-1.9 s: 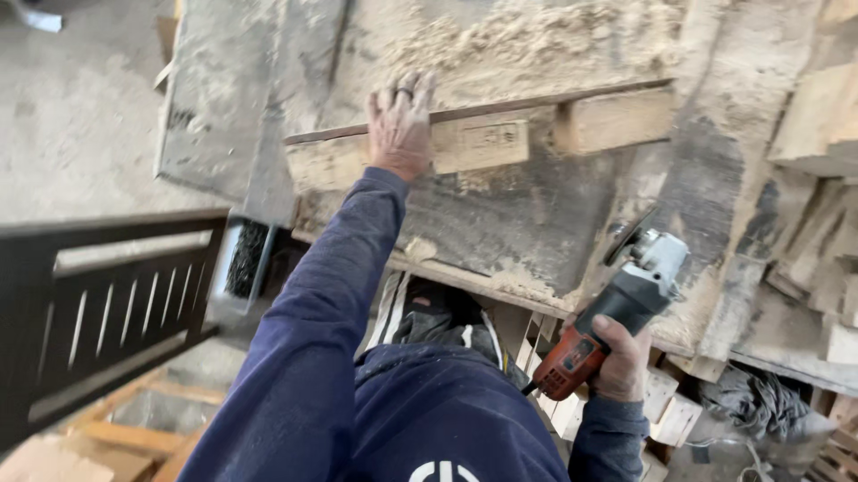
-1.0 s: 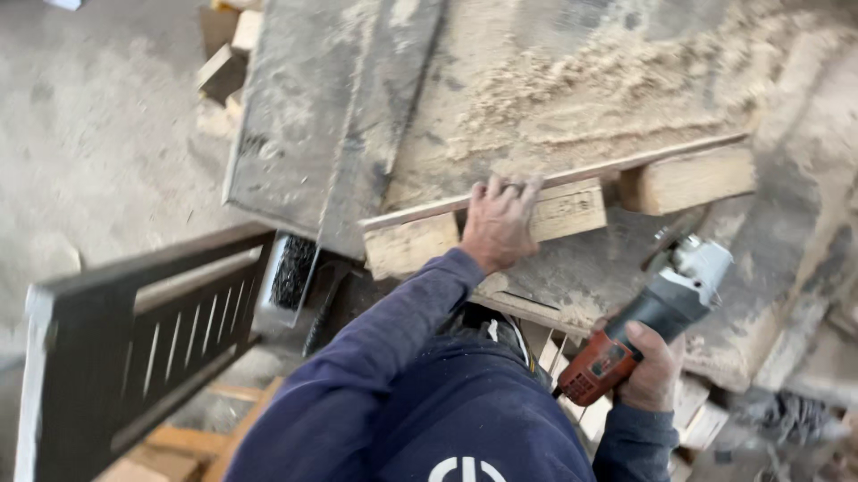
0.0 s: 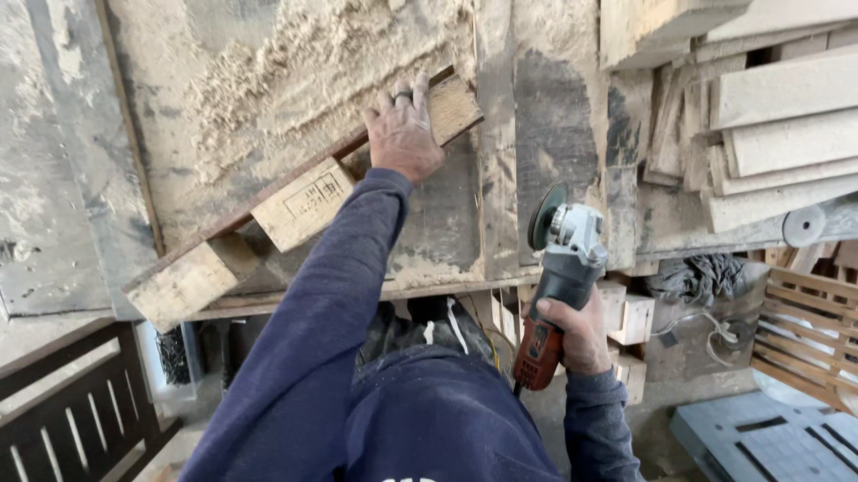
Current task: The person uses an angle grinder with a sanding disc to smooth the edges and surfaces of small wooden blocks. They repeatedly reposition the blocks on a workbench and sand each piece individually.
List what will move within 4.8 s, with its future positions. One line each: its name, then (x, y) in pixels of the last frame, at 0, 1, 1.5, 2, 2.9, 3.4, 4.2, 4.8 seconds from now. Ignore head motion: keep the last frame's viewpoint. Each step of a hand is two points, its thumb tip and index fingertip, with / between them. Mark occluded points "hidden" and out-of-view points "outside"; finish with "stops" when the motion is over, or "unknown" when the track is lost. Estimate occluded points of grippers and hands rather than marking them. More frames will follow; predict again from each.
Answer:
angle grinder with sanding disc: (560, 285) (484, 269) (365, 289) (268, 290) (233, 321) (171, 357) (237, 318) (179, 353)
wooden plank with three blocks: (303, 199) (313, 223) stops
left hand: (425, 147)/(421, 78) (480, 303)/(485, 279) (382, 302)/(382, 286) (327, 396)/(243, 345) (226, 371)/(236, 323) (156, 359)/(194, 335) (235, 316)/(254, 305) (163, 354)/(203, 329)
right hand: (547, 302)/(549, 284) (480, 302)/(487, 257) (399, 350)/(397, 288) (290, 336)/(295, 300) (253, 382)/(262, 325) (215, 417)/(218, 345) (272, 384)/(278, 320) (214, 415)/(225, 344)

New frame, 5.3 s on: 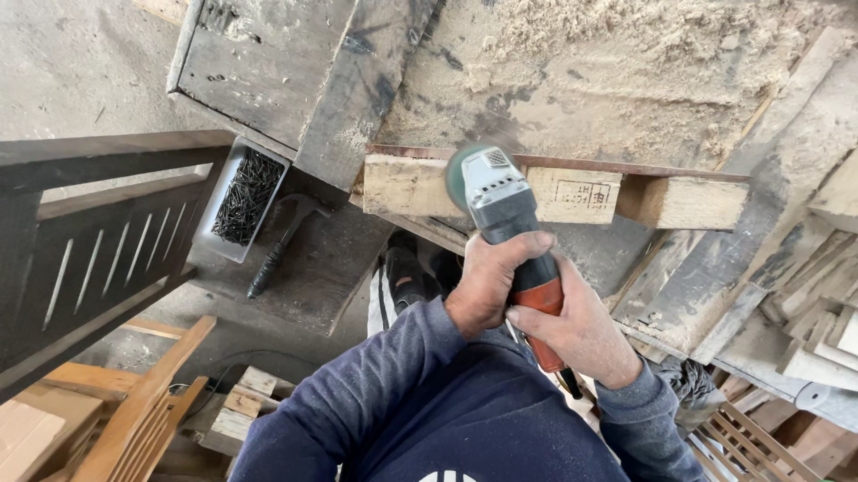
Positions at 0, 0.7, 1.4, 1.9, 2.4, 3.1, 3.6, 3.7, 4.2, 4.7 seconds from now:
angle grinder with sanding disc: (513, 236) (454, 229) (433, 224) (437, 258) (446, 233) (449, 258) (473, 245) (470, 237) (479, 243) (521, 241)
left hand: (541, 239)/(539, 233) (474, 230)/(480, 220) (453, 225)/(463, 218) (459, 261)/(461, 246) (470, 239)/(472, 232) (476, 258)/(474, 246) (497, 254)/(501, 242) (488, 242)/(494, 228) (500, 248)/(506, 236) (548, 251)/(545, 242)
right hand: (515, 314)/(531, 264) (463, 313)/(473, 256) (444, 306)/(457, 245) (457, 336)/(462, 277) (464, 317)/(473, 263) (464, 334)/(469, 271) (481, 326)/(499, 268) (476, 316)/(495, 255) (487, 321)/(507, 260) (519, 319)/(541, 269)

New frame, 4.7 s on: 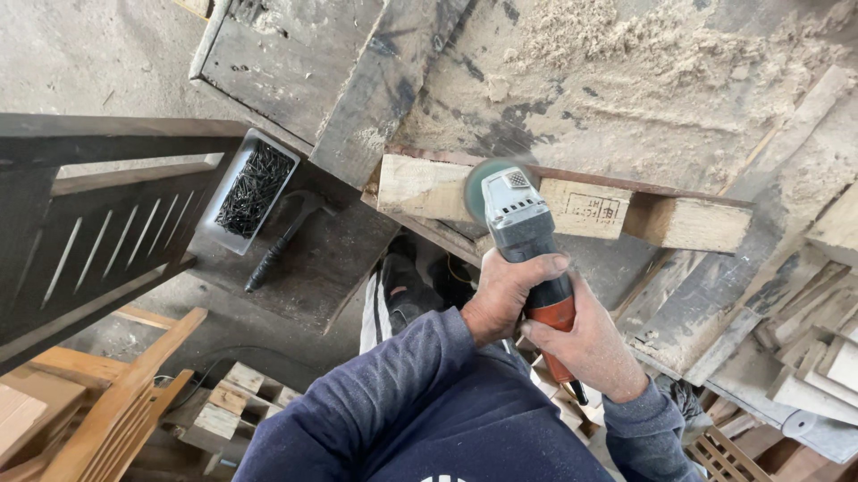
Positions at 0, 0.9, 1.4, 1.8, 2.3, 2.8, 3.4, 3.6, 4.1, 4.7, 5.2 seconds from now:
angle grinder with sanding disc: (530, 250) (450, 244) (543, 252) (574, 256) (633, 271) (549, 245) (581, 251) (529, 255) (427, 280) (487, 281) (528, 283)
left hand: (557, 261)/(554, 252) (470, 248)/(478, 238) (572, 260)/(566, 250) (606, 264)/(600, 257) (668, 285)/(657, 275) (580, 250)/(580, 245) (614, 264)/(604, 251) (560, 270)/(552, 256) (451, 284)/(454, 272) (513, 290)/(509, 271) (553, 294)/(550, 279)
right hand: (525, 328)/(547, 279) (458, 324)/(472, 259) (538, 326)/(560, 276) (568, 329)/(587, 288) (614, 336)/(629, 313) (553, 320)/(568, 270) (569, 325)/(586, 293) (532, 338)/(543, 284) (453, 354)/(452, 288) (499, 354)/(511, 290) (525, 356)/(539, 309)

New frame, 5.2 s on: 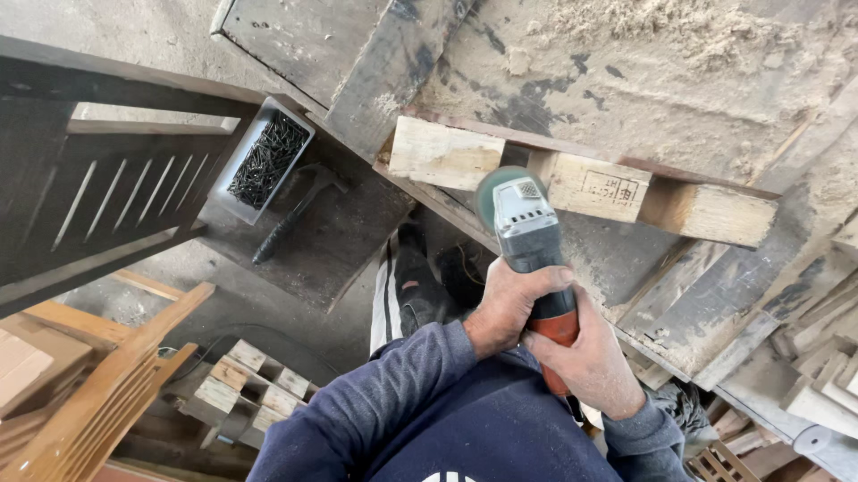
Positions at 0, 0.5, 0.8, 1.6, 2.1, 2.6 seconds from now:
angle grinder with sanding disc: (536, 262) (451, 246) (492, 250) (518, 248) (517, 241) (460, 214)
left hand: (561, 274)/(560, 260) (473, 253)/(478, 239) (516, 257)/(515, 241) (544, 256)/(545, 247) (543, 257)/(541, 245) (482, 219)/(489, 212)
right hand: (527, 338)/(546, 292) (465, 328)/(475, 264) (491, 328)/(511, 265) (518, 324)/(539, 268) (510, 325)/(532, 272) (467, 298)/(480, 236)

